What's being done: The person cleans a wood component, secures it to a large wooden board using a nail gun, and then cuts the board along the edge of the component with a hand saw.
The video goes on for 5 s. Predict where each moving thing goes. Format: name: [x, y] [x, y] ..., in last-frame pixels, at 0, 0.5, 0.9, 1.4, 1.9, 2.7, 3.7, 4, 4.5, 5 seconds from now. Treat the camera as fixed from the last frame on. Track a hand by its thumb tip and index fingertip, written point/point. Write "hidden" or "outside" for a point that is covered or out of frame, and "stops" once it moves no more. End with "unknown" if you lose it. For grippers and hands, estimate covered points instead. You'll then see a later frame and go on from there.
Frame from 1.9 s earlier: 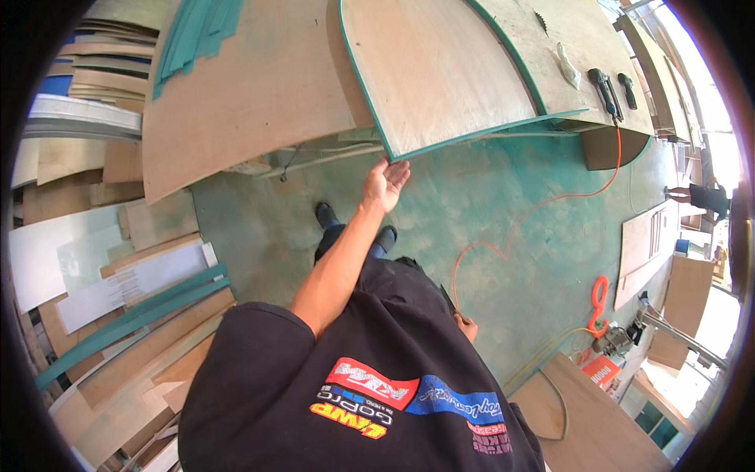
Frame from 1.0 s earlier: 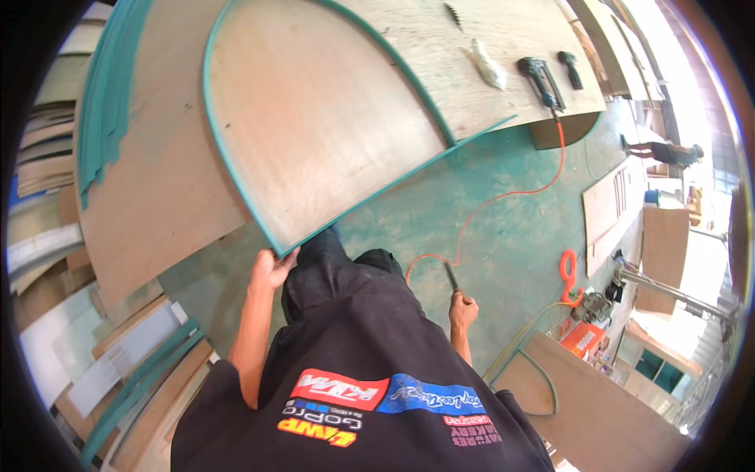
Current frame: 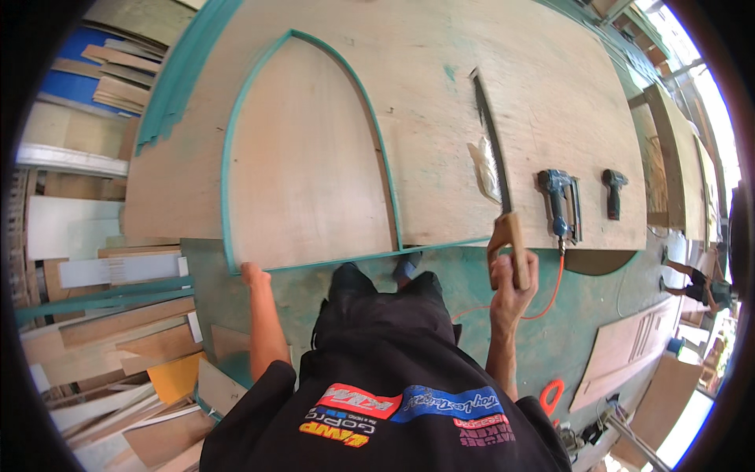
hand saw with wooden handle: [505, 195] [483, 238] [447, 271] [408, 312] [402, 319] [401, 315] [395, 301] [394, 296] [394, 298] [398, 284]
left hand: [241, 261]/[249, 260] [252, 246]/[264, 252] [286, 241]/[250, 239] [351, 255]/[346, 232] [384, 255]/[382, 214] [379, 250]/[385, 212] [385, 251]/[379, 202] [384, 244]/[377, 197] stops
right hand: [503, 257]/[508, 256] [481, 300]/[485, 298] [447, 325]/[450, 330] [403, 350]/[410, 358] [396, 353]/[415, 338] [397, 346]/[414, 329] [387, 332]/[405, 315] [385, 326]/[403, 309] [388, 329]/[405, 312] [392, 315]/[408, 300]

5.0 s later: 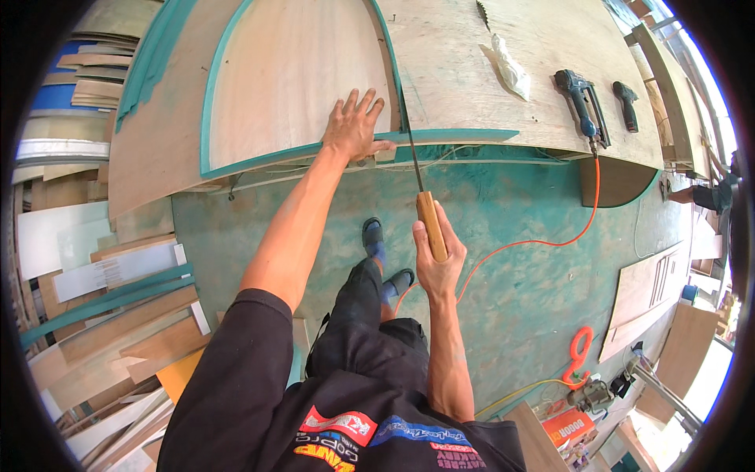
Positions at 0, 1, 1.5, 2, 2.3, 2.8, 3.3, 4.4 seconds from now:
hand saw with wooden handle: [420, 183] [420, 193] [421, 180] [421, 200] [419, 182] [419, 210] [418, 196] [420, 205]
right hand: [419, 225]/[435, 204] [418, 228]/[436, 205] [418, 220]/[434, 200] [423, 245]/[440, 223] [416, 218]/[433, 199] [416, 250]/[436, 229] [415, 234]/[435, 213] [417, 245]/[436, 223]

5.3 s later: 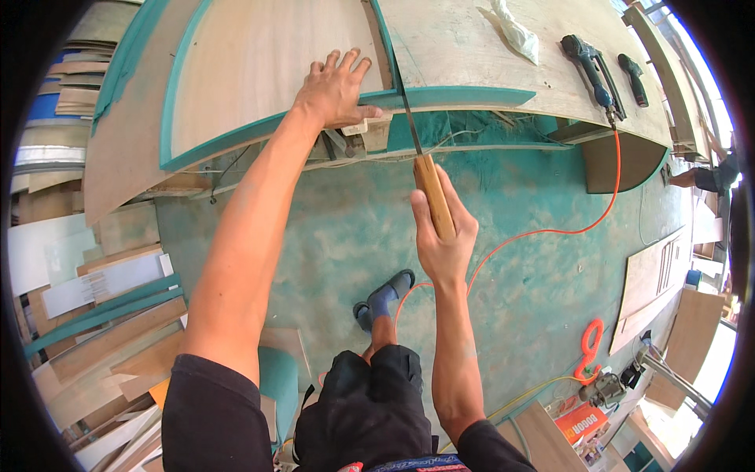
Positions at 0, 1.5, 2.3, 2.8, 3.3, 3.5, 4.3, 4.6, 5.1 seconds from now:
hand saw with wooden handle: [418, 146] [418, 146] [413, 143] [422, 183] [420, 213] [419, 153] [413, 154] [424, 208] [413, 158]
right hand: [421, 207]/[440, 177] [414, 203]/[434, 177] [412, 195]/[432, 169] [420, 234]/[441, 204] [420, 250]/[442, 221] [414, 206]/[433, 179] [409, 211]/[427, 186] [421, 245]/[442, 217] [411, 215]/[429, 187]

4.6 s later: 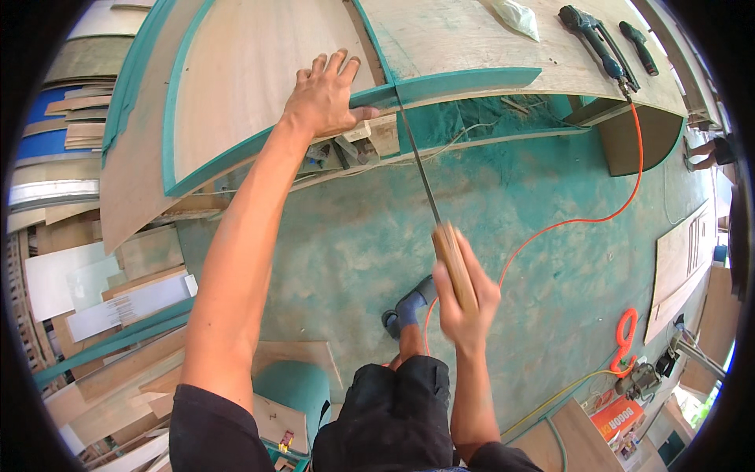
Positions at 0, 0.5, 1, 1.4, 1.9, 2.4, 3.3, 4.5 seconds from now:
arched wooden panel with teal rim: [267, 65] [271, 68] [264, 70] [265, 73] [265, 66] [264, 63] [275, 77] [264, 87]
hand saw with wooden handle: [434, 210] [417, 157] [420, 159] [423, 162] [431, 207] [433, 219] [420, 169] [422, 172]
left hand: [379, 118]/[350, 61] [379, 117]/[352, 61] [378, 122]/[352, 67] [379, 120]/[352, 65] [376, 120]/[350, 65] [376, 118]/[348, 63] [409, 82]/[400, 78] [414, 79]/[401, 76]
right hand: [434, 251]/[455, 218] [422, 219]/[438, 187] [424, 221]/[441, 189] [429, 223]/[444, 193] [432, 253]/[450, 218] [433, 256]/[452, 222] [417, 213]/[435, 181] [427, 229]/[446, 197]

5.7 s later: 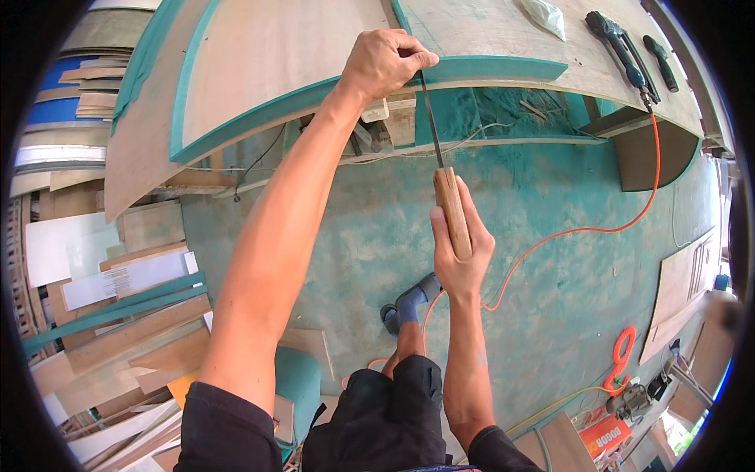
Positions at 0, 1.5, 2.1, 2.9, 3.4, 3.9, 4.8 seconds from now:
hand saw with wooden handle: [441, 163] [442, 166] [448, 201] [444, 188] [449, 187] [455, 218] [498, 177]
short teal strip offcut: hidden hidden hidden hidden hidden [480, 61] [416, 22]
left hand: [437, 62]/[427, 59] [438, 58]/[427, 57] [435, 59]/[423, 57] [436, 58]/[424, 55] [435, 57]/[423, 54] [428, 58]/[416, 58] [341, 20]/[353, 40]
right hand: [440, 223]/[462, 191] [445, 223]/[465, 191] [448, 243]/[469, 210] [447, 236]/[467, 203] [447, 237]/[467, 206] [443, 259]/[468, 228] [505, 262]/[495, 237]

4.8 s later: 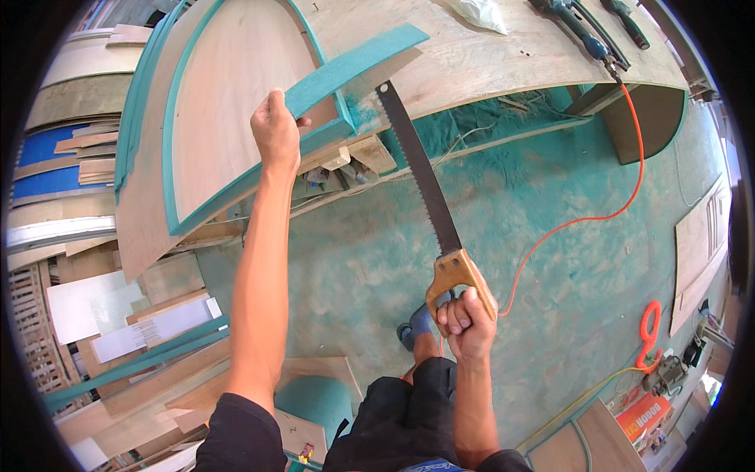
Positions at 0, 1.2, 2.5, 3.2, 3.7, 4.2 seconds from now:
arched wooden panel with teal rim: [236, 100] [236, 100] [239, 103] [242, 91] [239, 97] [247, 117]
hand saw with wooden handle: [439, 215] [618, 270] outside outside stops
short teal strip offcut: [352, 65] [359, 67] [387, 26] [404, 32] [560, 207] hidden
left hand: [278, 88]/[293, 105] [288, 106]/[307, 114] [353, 135]/[333, 141] [374, 133]/[362, 143] [376, 158]/[358, 154] [287, 199]/[290, 218]
right hand: [472, 287]/[462, 263] [633, 368]/[618, 337] outside [404, 56]/[419, 31] [570, 247]/[579, 221] [518, 163]/[519, 168]

